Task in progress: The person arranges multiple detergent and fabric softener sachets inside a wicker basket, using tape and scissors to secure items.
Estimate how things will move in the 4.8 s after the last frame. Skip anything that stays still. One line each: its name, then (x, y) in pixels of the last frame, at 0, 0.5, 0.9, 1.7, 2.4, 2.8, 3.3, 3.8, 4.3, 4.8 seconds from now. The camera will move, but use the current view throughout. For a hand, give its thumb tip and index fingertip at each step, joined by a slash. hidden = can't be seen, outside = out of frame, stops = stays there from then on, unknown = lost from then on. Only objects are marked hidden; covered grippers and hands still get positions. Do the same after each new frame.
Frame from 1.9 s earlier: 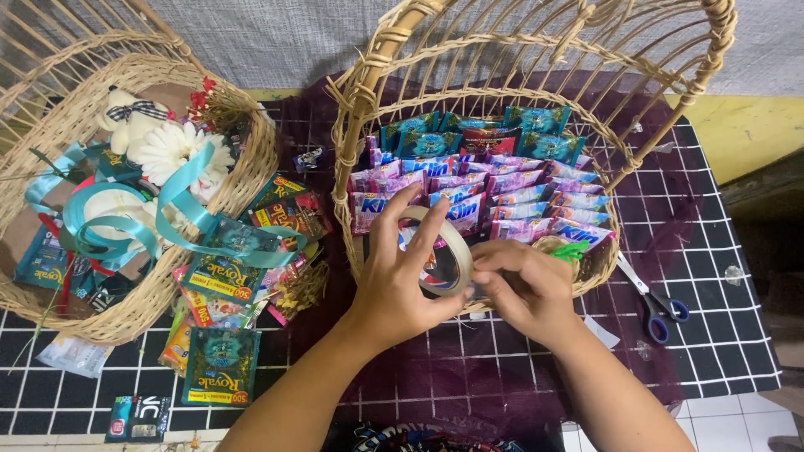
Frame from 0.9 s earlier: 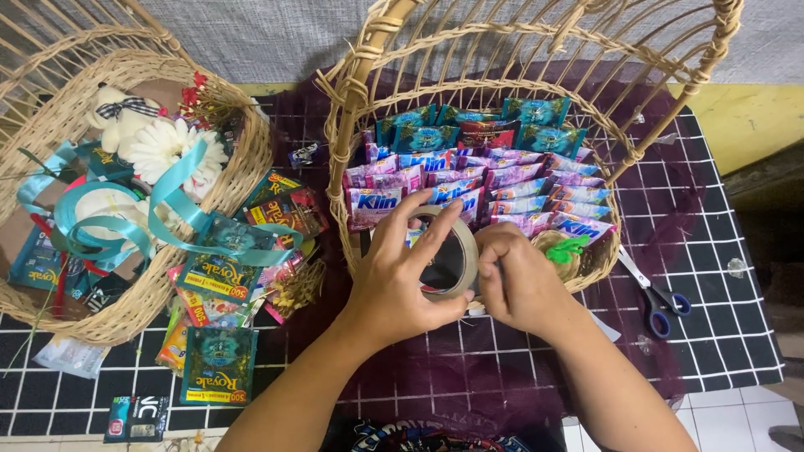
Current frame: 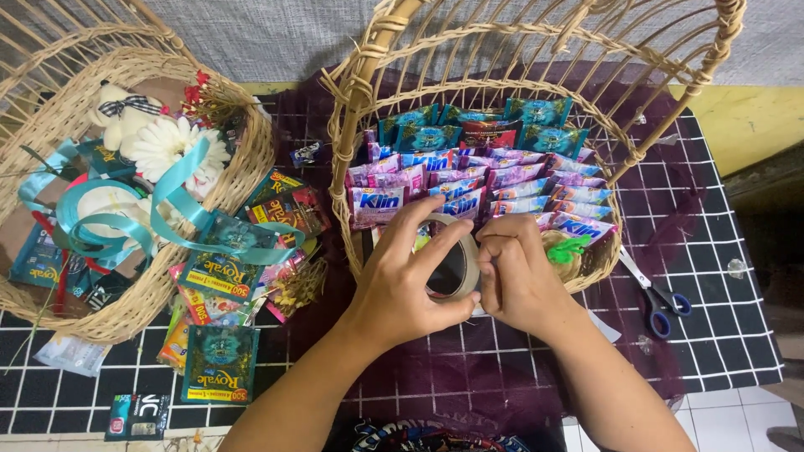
roll of clear tape: (445, 257) (448, 262) (446, 262) (439, 261) (442, 263) (446, 273) (449, 272) (454, 275) (456, 273) (483, 382)
blue-handled scissors: (651, 291) (651, 291) (651, 291) (649, 291) (724, 327) (594, 309) (544, 295) (551, 288) (546, 296) (687, 274)
left hand: (472, 289)/(468, 224) (479, 293)/(460, 221) (478, 288)/(475, 268) (464, 293)/(456, 232) (467, 296)/(459, 235) (473, 310)/(467, 250) (475, 326)/(477, 278) (479, 325)/(488, 292) (483, 322)/(492, 295) (472, 435)/(527, 392)
right hand: (485, 262)/(487, 255) (492, 266)/(500, 278) (493, 263)/(510, 279) (667, 325)/(656, 291) (731, 374)/(740, 318) (608, 351)/(600, 295) (571, 327)/(550, 283) (591, 305)/(564, 272) (590, 304)/(568, 287) (692, 304)/(703, 278)

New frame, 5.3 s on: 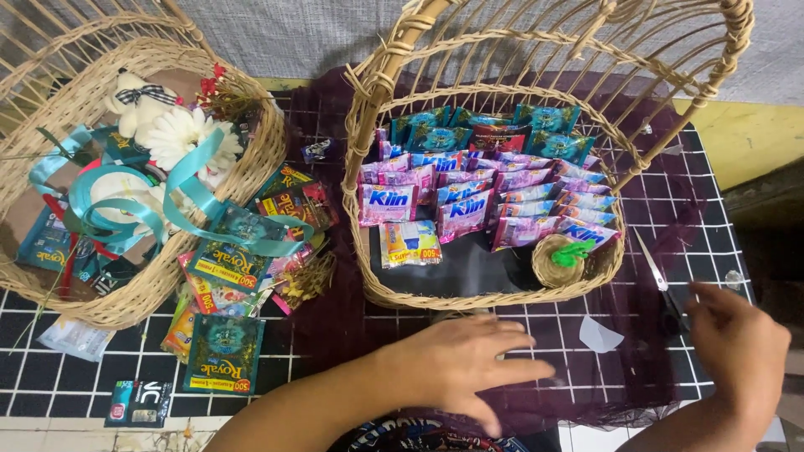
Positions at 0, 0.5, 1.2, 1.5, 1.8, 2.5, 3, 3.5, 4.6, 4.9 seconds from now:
roll of clear tape: (481, 362) (470, 346) stops
red and black Royale sachet: (298, 203) (298, 203) (319, 204) (315, 200) (274, 157) (519, 177) (522, 165) (646, 127) (575, 161) (543, 155)
teal satin ribbon: (173, 213) (173, 213) (173, 213) (173, 213) (269, 221) (224, 269) (219, 272) (200, 259) (250, 209) (250, 209)
left hand: (493, 438)/(547, 370) (508, 331)/(520, 277) (311, 185)/(302, 171) (318, 211)/(289, 197) (271, 169)/(262, 168) (504, 234)/(483, 146) (470, 228)/(477, 149) (385, 192)/(401, 184) (517, 214)/(514, 171) (508, 176)/(498, 185)
right hand: (694, 309)/(692, 288) (534, 290)/(541, 259) (606, 278)/(652, 247) (596, 266)/(654, 227) (614, 243)/(697, 189) (534, 189)/(597, 94) (536, 178)/(612, 94) (651, 139)/(786, 72) (561, 178)/(655, 105) (555, 180)/(639, 99)

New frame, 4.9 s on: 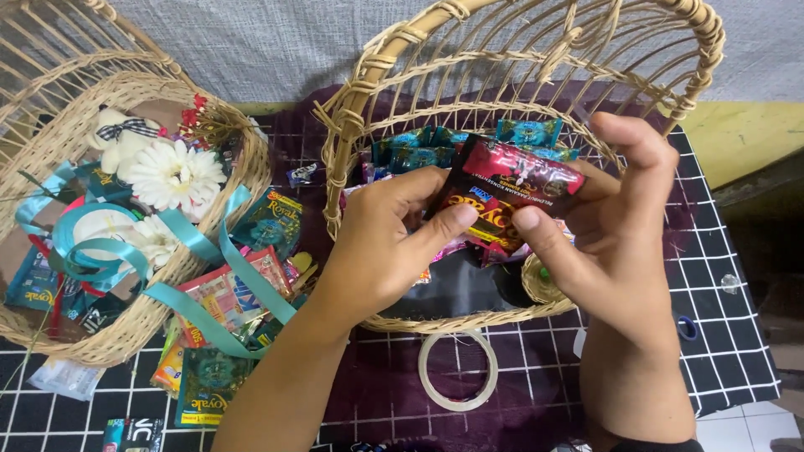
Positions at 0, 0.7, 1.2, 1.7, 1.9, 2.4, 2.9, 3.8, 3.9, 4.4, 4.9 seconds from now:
red and black Royale sachet: (505, 191) (499, 207) (472, 214) (472, 210) (468, 220) (467, 231) (464, 240) (467, 242) (467, 243) (464, 243) (463, 249)
left hand: (476, 208)/(468, 215) (471, 230)/(465, 216) (464, 240)/(464, 199) (468, 247)/(463, 216) (458, 251)/(435, 198) (453, 246)/(456, 221) (451, 245)/(444, 208) (451, 241)/(454, 232) (451, 242)/(454, 232) (448, 235)/(449, 227) (458, 245)/(462, 240)
right hand: (524, 211)/(599, 130) (510, 219)/(536, 143) (487, 245)/(487, 159) (477, 247)/(511, 174) (475, 255)/(510, 189) (480, 241)/(522, 181) (479, 246)/(515, 206) (471, 248)/(501, 202) (473, 247)/(501, 206) (491, 248)/(512, 227) (468, 260)/(474, 251)

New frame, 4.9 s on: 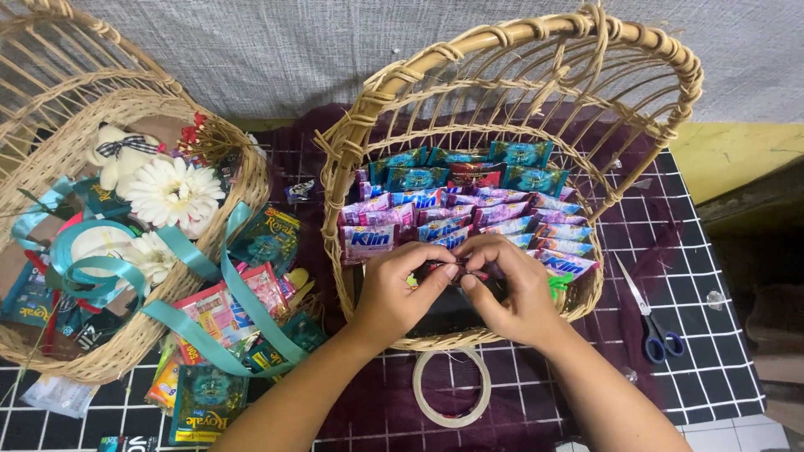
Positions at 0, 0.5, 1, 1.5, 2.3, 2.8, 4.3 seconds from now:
red and black Royale sachet: (457, 267) (459, 270) (460, 270) (462, 266) (455, 258) (453, 256) (391, 187)
left hand: (453, 265)/(457, 259) (452, 266)/(458, 262) (452, 266)/(461, 269) (462, 284)/(471, 292) (449, 267)/(445, 247) (441, 257)/(437, 250) (442, 272)/(426, 244)
right hand: (463, 278)/(468, 269) (460, 268)/(466, 256) (467, 262)/(457, 258) (468, 282)/(468, 249) (470, 262)/(463, 244) (459, 261)/(455, 246) (404, 189)/(395, 174)

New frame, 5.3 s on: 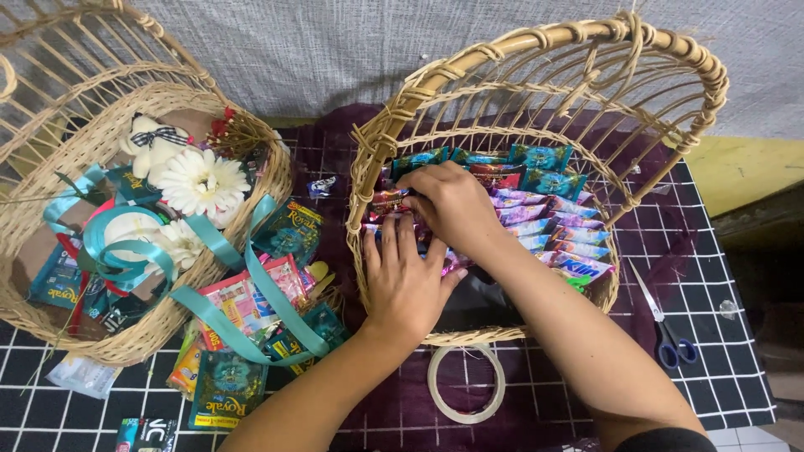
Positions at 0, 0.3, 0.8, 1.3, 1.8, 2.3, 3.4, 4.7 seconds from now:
pink Klin sachet with red border: (250, 300) (250, 300) (250, 300) (250, 300) (250, 300) (250, 300) (281, 283) (363, 336)
teal satin ribbon: (250, 254) (250, 254) (250, 254) (250, 254) (250, 254) (250, 254) (273, 313) (221, 245)
left hand: (458, 272)/(438, 238) (458, 271)/(438, 241) (459, 269)/(438, 235) (463, 266)/(446, 221) (341, 262)/(322, 219) (311, 248)/(284, 203) (278, 267)/(243, 250) (310, 280)/(282, 274)
right hand: (404, 199)/(401, 184) (398, 197)/(396, 182) (428, 187)/(413, 189) (643, 197)/(647, 185) (641, 208)/(644, 196) (637, 211)/(640, 197) (645, 211)/(647, 201) (366, 317)/(364, 272)

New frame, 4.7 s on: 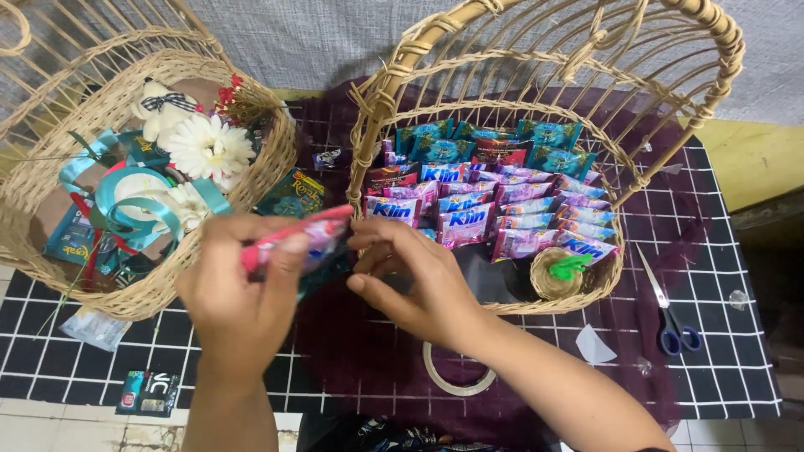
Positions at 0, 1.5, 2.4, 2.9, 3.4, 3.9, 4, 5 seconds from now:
pink Klin sachet with red border: hidden (451, 191) (541, 210) (530, 206) (507, 221) (446, 245) (445, 244) (464, 244)
teal satin ribbon: (214, 201) (233, 230) (231, 212) stops
yellow and white Klin sachet: hidden (303, 231) (287, 228) stops
left hand: (296, 236)/(270, 230) (349, 247)/(327, 215) (467, 268)/(442, 245) (462, 259)/(459, 249) (427, 243)/(431, 239) (439, 255)/(444, 236) (440, 256)/(446, 237) (435, 340)/(448, 213)
right hand: (354, 280)/(353, 235) (495, 202)/(486, 189) (549, 229)/(561, 209) (534, 237)/(558, 220) (547, 230)/(529, 234) (452, 312)/(457, 285) (469, 285)/(462, 271) (469, 289)/(469, 270)

